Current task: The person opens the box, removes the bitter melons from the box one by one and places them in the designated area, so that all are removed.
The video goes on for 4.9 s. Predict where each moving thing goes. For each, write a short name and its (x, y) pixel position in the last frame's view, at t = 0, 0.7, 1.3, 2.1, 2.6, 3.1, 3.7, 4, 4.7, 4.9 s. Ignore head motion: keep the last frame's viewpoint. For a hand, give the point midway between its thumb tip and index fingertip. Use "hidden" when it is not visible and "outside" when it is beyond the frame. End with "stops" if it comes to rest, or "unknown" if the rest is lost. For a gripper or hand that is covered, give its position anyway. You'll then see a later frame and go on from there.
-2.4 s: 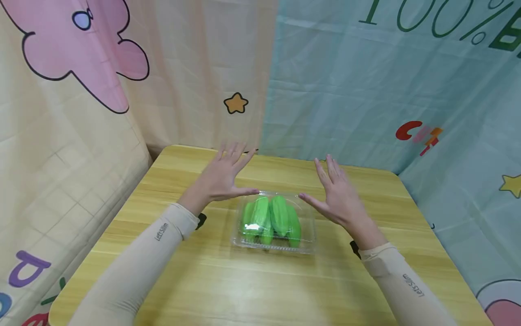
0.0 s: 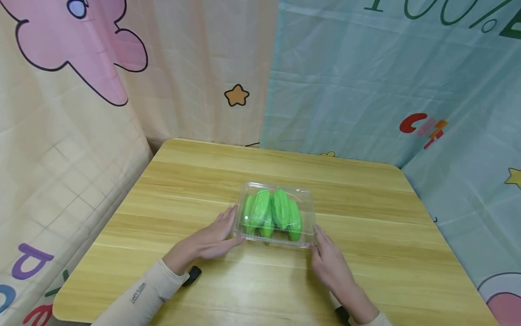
clear plastic clamshell box: (275, 216) (276, 215) (277, 216) (279, 201) stops
left hand: (238, 220) (235, 222) (238, 193) (244, 174) (247, 168) (248, 175) (249, 178) (248, 193) (244, 211) (244, 211)
right hand: (313, 234) (313, 235) (318, 216) (318, 180) (311, 176) (309, 178) (312, 179) (316, 174) (287, 198) (284, 201)

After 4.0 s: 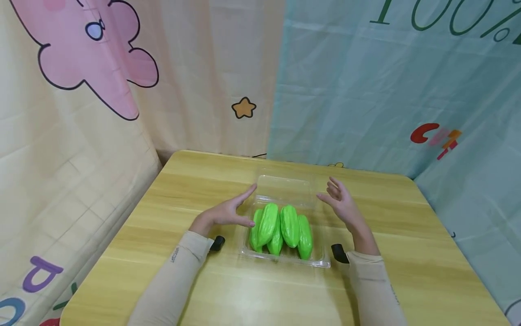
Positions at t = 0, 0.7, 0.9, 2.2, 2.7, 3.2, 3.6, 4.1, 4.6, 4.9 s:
green bitter melon: (290, 225) (290, 225) (290, 225) (289, 221) (294, 213) (309, 200) (323, 194) (341, 197) (345, 207) (343, 211)
left hand: (254, 204) (250, 223) stops
right hand: (324, 185) (293, 209) (291, 212) (283, 217) (289, 207) (306, 196) (320, 190) (339, 192) (343, 202) (343, 209)

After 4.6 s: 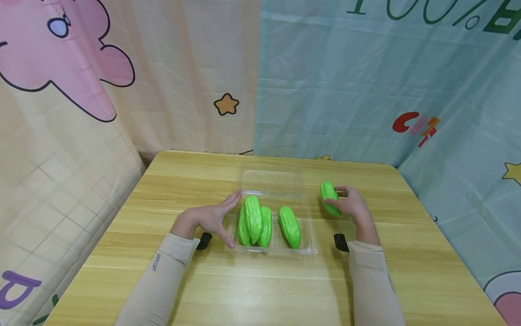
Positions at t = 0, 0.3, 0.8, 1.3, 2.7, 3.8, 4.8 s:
green bitter melon: (290, 226) (290, 226) (290, 226) (290, 226) (288, 228) (285, 226) (324, 192)
right hand: (330, 195) (329, 201) (331, 203) (335, 194) (281, 222) (283, 225) (323, 188)

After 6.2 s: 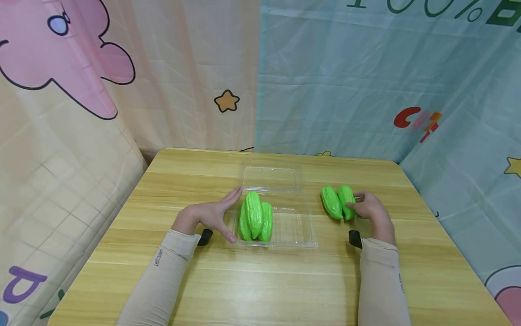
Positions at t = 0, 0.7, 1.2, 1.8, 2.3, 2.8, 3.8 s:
green bitter melon: (254, 213) (254, 213) (254, 213) (254, 213) (254, 213) (255, 212) (275, 190)
right hand: (351, 201) (354, 198) (342, 176) (282, 193) (256, 212) (250, 213) (274, 194)

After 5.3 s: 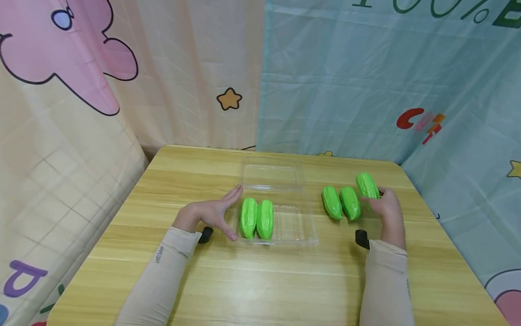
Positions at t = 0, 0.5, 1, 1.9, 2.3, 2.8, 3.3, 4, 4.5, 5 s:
green bitter melon: (368, 187) (367, 199) (365, 201) (360, 205) stops

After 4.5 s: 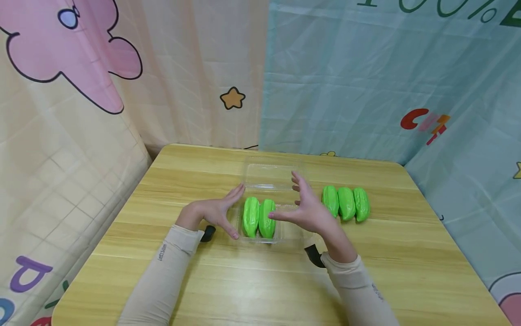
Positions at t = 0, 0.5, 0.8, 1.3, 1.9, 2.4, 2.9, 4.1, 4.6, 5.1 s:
green bitter melon: (267, 218) (267, 218) (267, 218) (272, 216) (275, 211) (279, 198) (282, 191) (341, 176) (368, 179) (381, 193)
right hand: (280, 191) (261, 208) (262, 211) (265, 218) (272, 212) (277, 199) (279, 191) (342, 175) (369, 178) (383, 194)

